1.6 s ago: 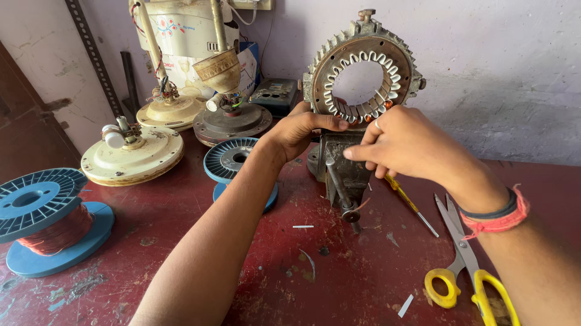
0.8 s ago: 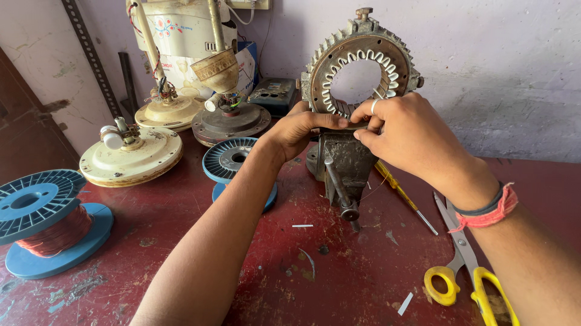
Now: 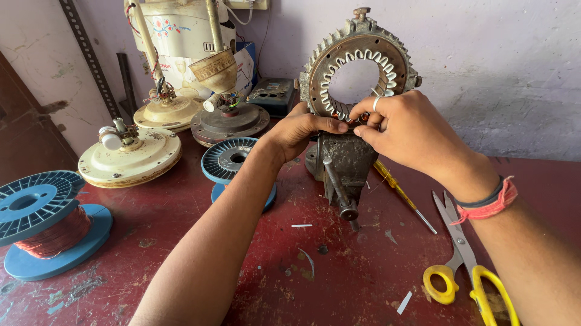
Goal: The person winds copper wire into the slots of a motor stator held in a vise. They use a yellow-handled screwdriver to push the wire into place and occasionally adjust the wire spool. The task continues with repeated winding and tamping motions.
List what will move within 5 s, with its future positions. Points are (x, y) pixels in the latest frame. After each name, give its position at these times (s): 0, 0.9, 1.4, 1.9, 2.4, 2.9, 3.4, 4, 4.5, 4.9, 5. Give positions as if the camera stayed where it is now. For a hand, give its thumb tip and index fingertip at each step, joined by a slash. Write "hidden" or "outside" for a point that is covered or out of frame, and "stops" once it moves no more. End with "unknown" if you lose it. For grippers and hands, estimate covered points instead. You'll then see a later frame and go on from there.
thin copper wire strand: (385, 177) (391, 172) (389, 169) (385, 186) (370, 202) (353, 174) (371, 186) (378, 162) (380, 174) (380, 177) (383, 179)
left hand: (343, 128)/(347, 113) (346, 125)/(349, 111) (349, 130)/(350, 111) (345, 126)/(346, 107) (345, 126)/(346, 106) (336, 118)/(336, 95) (339, 118)/(337, 90) (333, 109)/(342, 103) (342, 115)/(342, 98) (340, 124)/(338, 95) (339, 123)/(338, 98)
right hand: (357, 131)/(352, 115) (361, 131)/(357, 120) (360, 125)/(352, 114) (358, 140)/(359, 128) (360, 181)/(358, 171) (399, 161)/(422, 166) (348, 151)/(359, 160) (368, 105)/(367, 105) (370, 121)/(370, 123) (367, 128)/(368, 129) (368, 132)/(367, 130)

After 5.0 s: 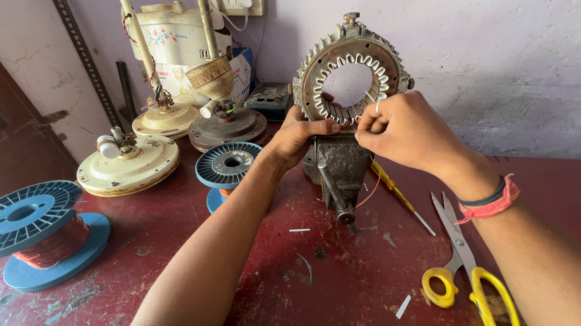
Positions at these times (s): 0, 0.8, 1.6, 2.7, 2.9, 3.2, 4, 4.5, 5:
thin copper wire strand: (377, 181) (361, 194) (358, 178) (358, 178) (358, 178) (358, 178) (358, 178) (346, 179) (334, 171)
left hand: (334, 127)/(333, 101) (336, 127)/(327, 100) (335, 121)/(334, 104) (328, 124)/(332, 113) (328, 122)/(333, 111) (330, 124)/(335, 111) (333, 125)/(333, 97) (343, 125)/(339, 103) (341, 127)/(336, 105)
right hand: (362, 134)/(361, 133) (350, 125)/(374, 141) (349, 130)/(348, 120) (350, 125)/(351, 98) (347, 129)/(348, 101) (350, 128)/(351, 100) (390, 136)/(395, 122) (348, 167)/(337, 160) (321, 261)/(340, 256)

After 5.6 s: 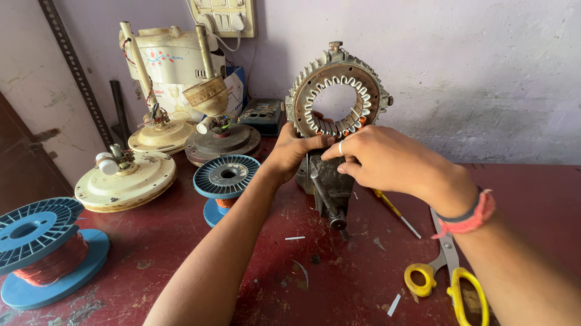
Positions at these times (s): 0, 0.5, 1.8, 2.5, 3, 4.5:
small blue spool of copper wire: (227, 187) (227, 187) (249, 134) (287, 88) (224, 62) (256, 194)
thin copper wire strand: (330, 172) (321, 208) (295, 238) (286, 181) (420, 170) (327, 116)
left hand: (329, 141)/(325, 120) (328, 137)/(323, 112) (252, 108)/(240, 90) (271, 43)/(220, 2) (147, 1)/(176, 6) (276, 108)/(277, 110)
right hand: (341, 165)/(323, 159) (332, 207)/(319, 203) (357, 262)/(332, 229) (279, 190)/(283, 163) (413, 95)/(381, 156) (378, 122)/(376, 149)

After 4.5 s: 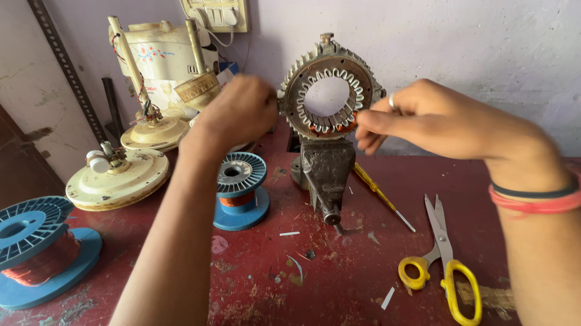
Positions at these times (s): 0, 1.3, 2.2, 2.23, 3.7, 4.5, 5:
thin copper wire strand: (318, 113) (335, 208) (327, 125) (327, 125) (305, 148) (304, 165) (303, 161)
left hand: (268, 106)/(270, 107) (297, 161)/(330, 142) (258, 71)/(280, 83) (261, 73)/(286, 86) (275, 67)/(314, 89) (275, 73)/(311, 95) (272, 71)/(312, 91)
right hand: (368, 119)/(368, 146) (338, 185)/(352, 188) (334, 112)/(329, 103) (333, 115)/(329, 102) (314, 138)/(319, 105) (318, 143)/(316, 131) (313, 141)/(319, 132)

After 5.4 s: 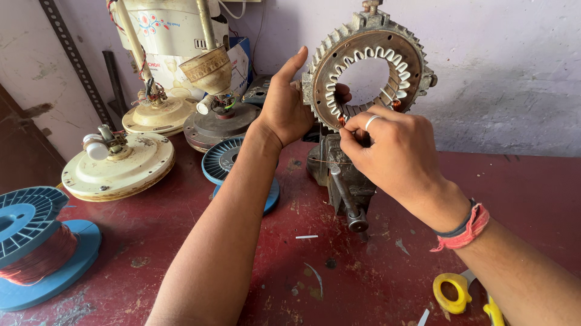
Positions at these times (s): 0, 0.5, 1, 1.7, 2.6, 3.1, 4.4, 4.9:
thin copper wire strand: (329, 161) (329, 164) (341, 164) (362, 153) (374, 168) (374, 178) (384, 175) (384, 175)
left hand: (299, 49)/(342, 77) (300, 55)/(337, 76) (302, 65)/(332, 74) (303, 62)/(337, 78) (310, 79)/(336, 82) (309, 78)/(335, 81) (297, 41)/(259, 7) (353, 113)/(336, 85)
right hand: (343, 132)/(347, 131) (340, 134)/(343, 130) (347, 138)/(346, 122) (369, 118)/(367, 114) (369, 136)/(374, 140) (369, 145)/(375, 150) (402, 82)/(431, 43) (362, 124)/(369, 97)

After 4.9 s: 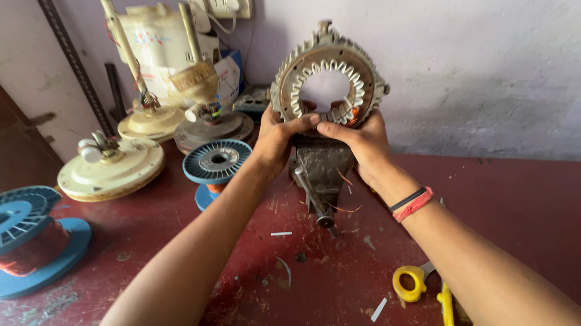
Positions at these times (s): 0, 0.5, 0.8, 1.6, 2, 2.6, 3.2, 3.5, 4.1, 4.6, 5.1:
yellow-handled scissors: (427, 279) (427, 279) (427, 279) (475, 258) (455, 240) stops
yellow-handled screwdriver: (374, 196) (374, 196) (374, 196) (374, 196) (380, 195) (392, 155) (380, 66) (360, 86) (351, 92) (346, 92) (347, 89)
left hand: (315, 118)/(304, 94) (319, 134)/(310, 106) (318, 135)/(309, 103) (320, 132)/(309, 110) (321, 132)/(312, 111) (320, 132)/(311, 112) (321, 135)/(317, 115) (320, 134)/(315, 113) (319, 130)/(317, 114) stops
right hand: (322, 128)/(331, 104) (325, 137)/(331, 111) (339, 131)/(334, 117) (468, 276)/(478, 263) (414, 231)/(428, 222) (420, 172)/(415, 174) (355, 88)/(342, 91) (341, 109)/(341, 106) (334, 116)/(334, 115) (331, 119)/(331, 118) (330, 118)/(330, 120)

